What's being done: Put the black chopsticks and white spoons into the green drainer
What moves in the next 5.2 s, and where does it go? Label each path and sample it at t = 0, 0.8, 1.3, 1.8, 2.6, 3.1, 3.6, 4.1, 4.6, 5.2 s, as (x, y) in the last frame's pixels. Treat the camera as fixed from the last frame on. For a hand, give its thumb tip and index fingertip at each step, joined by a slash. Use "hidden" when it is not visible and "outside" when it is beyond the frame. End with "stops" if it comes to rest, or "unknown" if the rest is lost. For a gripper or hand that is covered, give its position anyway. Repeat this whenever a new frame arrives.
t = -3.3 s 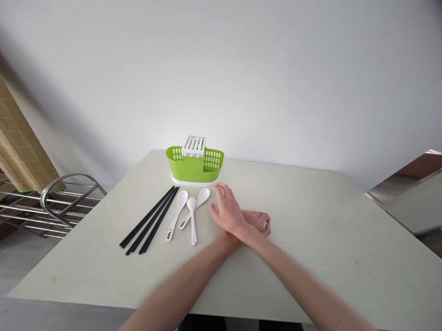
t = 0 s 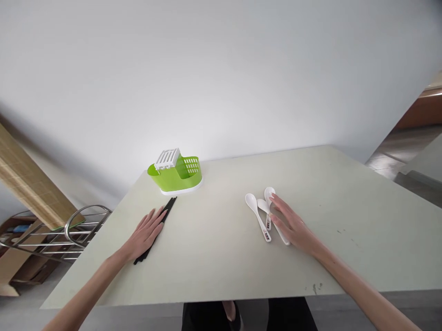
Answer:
green utensil drainer: (176, 176) (176, 176) (180, 174) (218, 170) (233, 172) stops
pair of black chopsticks: (165, 227) (211, 233) (211, 233) (211, 233) (211, 233) (205, 233) (190, 214) (190, 216) (163, 184) (191, 135)
pair of black chopsticks: (165, 236) (218, 237) stops
pair of black chopsticks: (158, 230) (227, 235) stops
left hand: (160, 227)/(167, 211) (186, 177)/(183, 161) (176, 161)/(172, 154) (221, 155)/(216, 147) (215, 225)/(211, 211) (207, 225)/(204, 219) (186, 221)/(187, 226) (190, 218)/(192, 222) (169, 184)/(166, 185) (199, 138)/(194, 139)
right hand: (273, 217)/(270, 198) (274, 213)/(271, 198) (274, 213)/(271, 199) (279, 209)/(275, 198) (280, 209)/(278, 199) (286, 207)/(288, 199) (286, 208)/(286, 200) (283, 201)/(281, 192) (257, 179)/(252, 171) (255, 178)/(253, 175)

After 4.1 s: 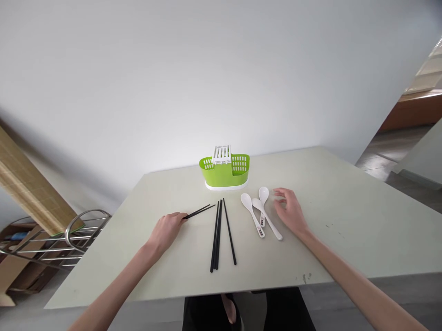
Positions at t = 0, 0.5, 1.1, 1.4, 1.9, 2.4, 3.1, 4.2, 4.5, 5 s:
pair of black chopsticks: (188, 216) (163, 185) (189, 139) (195, 139) (209, 150) (214, 158) stops
pair of black chopsticks: (215, 236) (215, 236) (215, 236) (215, 236) (215, 236) (215, 236) (215, 236) (215, 236) (207, 236) (154, 230)
left hand: (188, 218)/(190, 222) (168, 185)/(165, 187) (195, 142)/(191, 144) (200, 142)/(196, 143) (214, 154)/(210, 154) (215, 169)/(214, 166) (213, 166)/(215, 169) (220, 229)/(214, 235) (211, 231)/(205, 236) (142, 244)/(152, 242)
right hand: (276, 200)/(274, 191) (251, 180)/(246, 172) (249, 179)/(248, 176) (254, 177)/(250, 174) (263, 171)/(264, 166) (258, 174)/(260, 170) (258, 176)/(259, 174) (263, 178)/(265, 178) stops

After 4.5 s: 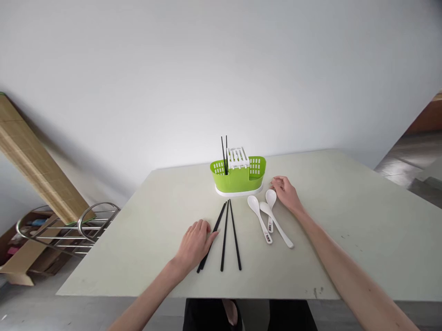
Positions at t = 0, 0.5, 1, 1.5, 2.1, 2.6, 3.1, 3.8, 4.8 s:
pair of black chopsticks: (212, 236) (160, 226) (160, 214) (169, 211) (182, 144) (216, 152) (222, 154) stops
left hand: (216, 231)/(210, 235) (148, 239)/(158, 237) (160, 219)/(159, 218) (178, 220)/(172, 217) (195, 152)/(187, 151) (220, 158)/(212, 151) (226, 166)/(214, 154) (212, 206)/(207, 209) unknown

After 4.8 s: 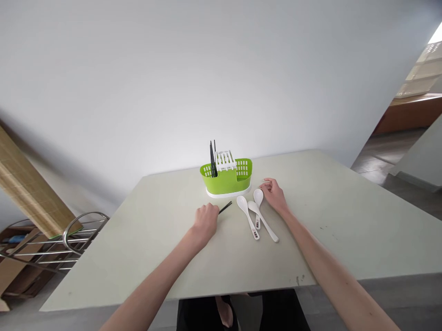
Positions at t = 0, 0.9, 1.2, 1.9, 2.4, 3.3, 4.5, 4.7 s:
white spoon with printed handle: (248, 216) (248, 216) (248, 216) (248, 216) (248, 216) (248, 216) (199, 196) (192, 159)
pair of black chopsticks: hidden (203, 193) (178, 152) (205, 159) (209, 160) stops
right hand: (264, 186)/(264, 180) (263, 187)/(264, 181) (262, 187)/(262, 181) (260, 186)/(260, 180) (260, 185)/(260, 180) (263, 187)/(264, 185) (191, 182)/(200, 185) (187, 140)/(197, 147)

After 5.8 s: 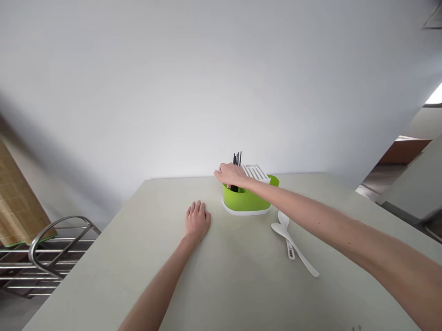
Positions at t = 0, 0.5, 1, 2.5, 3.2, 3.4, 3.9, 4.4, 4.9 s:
plain white spoon: (294, 247) (294, 247) (294, 247) (286, 244) (277, 227) (253, 199) (244, 178) (230, 184) (228, 181)
right hand: (218, 173)/(221, 180) (217, 177)/(222, 184) (262, 208)/(252, 210) (292, 230)/(289, 235) (288, 213)/(284, 223) (265, 201)/(263, 200) (257, 179)/(252, 182) (239, 185)/(235, 183) (226, 188)/(224, 183)

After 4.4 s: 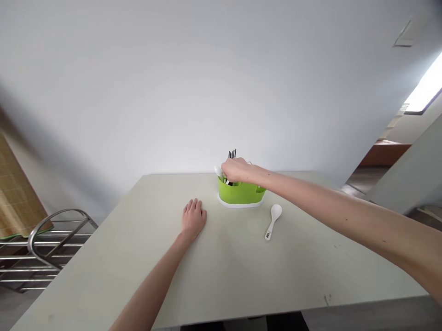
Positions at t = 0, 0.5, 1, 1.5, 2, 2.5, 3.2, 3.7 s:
white spoon with printed handle: (273, 221) (273, 221) (273, 221) (273, 221) (272, 218) (246, 204) (222, 172) (220, 172)
right hand: (232, 179)/(229, 177) (220, 182)/(219, 177) (222, 180)/(223, 180) (255, 170)/(248, 171) (278, 206)/(279, 203) (247, 187)/(243, 188) (224, 173)/(224, 173) (217, 183)/(222, 180)

